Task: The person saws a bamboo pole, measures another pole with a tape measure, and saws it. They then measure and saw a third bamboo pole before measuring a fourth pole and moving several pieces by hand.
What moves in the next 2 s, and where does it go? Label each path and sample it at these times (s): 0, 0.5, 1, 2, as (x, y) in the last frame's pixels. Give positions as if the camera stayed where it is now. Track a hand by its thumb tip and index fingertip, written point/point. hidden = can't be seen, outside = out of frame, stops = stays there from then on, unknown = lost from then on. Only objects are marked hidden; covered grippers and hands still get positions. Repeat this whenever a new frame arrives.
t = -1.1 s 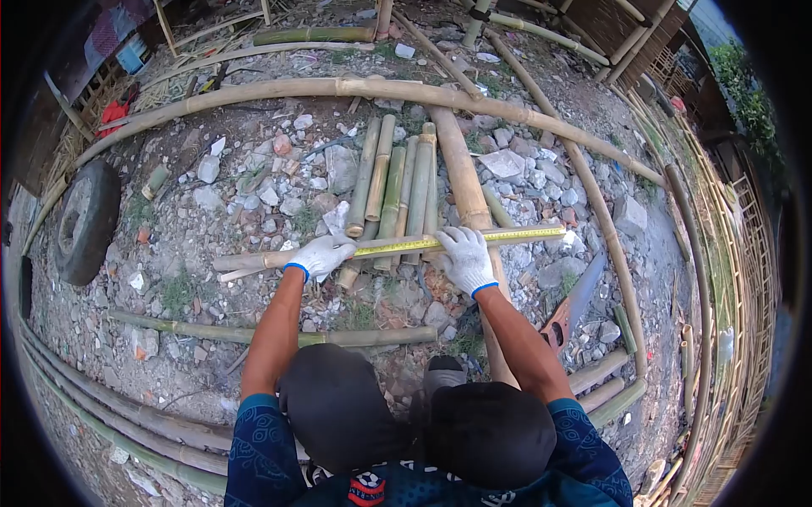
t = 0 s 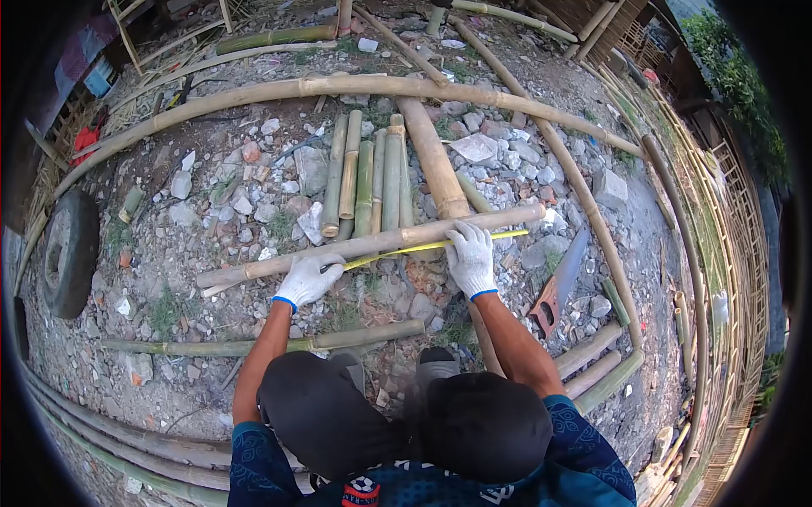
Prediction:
yellow tape measure with orange case: (412, 248) (417, 302) (430, 318) (335, 307)
left hand: (340, 268)/(341, 263) (366, 332)/(374, 330) (391, 359)/(400, 346) (328, 304)/(332, 301)
right hand: (450, 247)/(450, 232) (411, 309)/(418, 316) (394, 348)/(390, 349) (368, 333)/(364, 312)

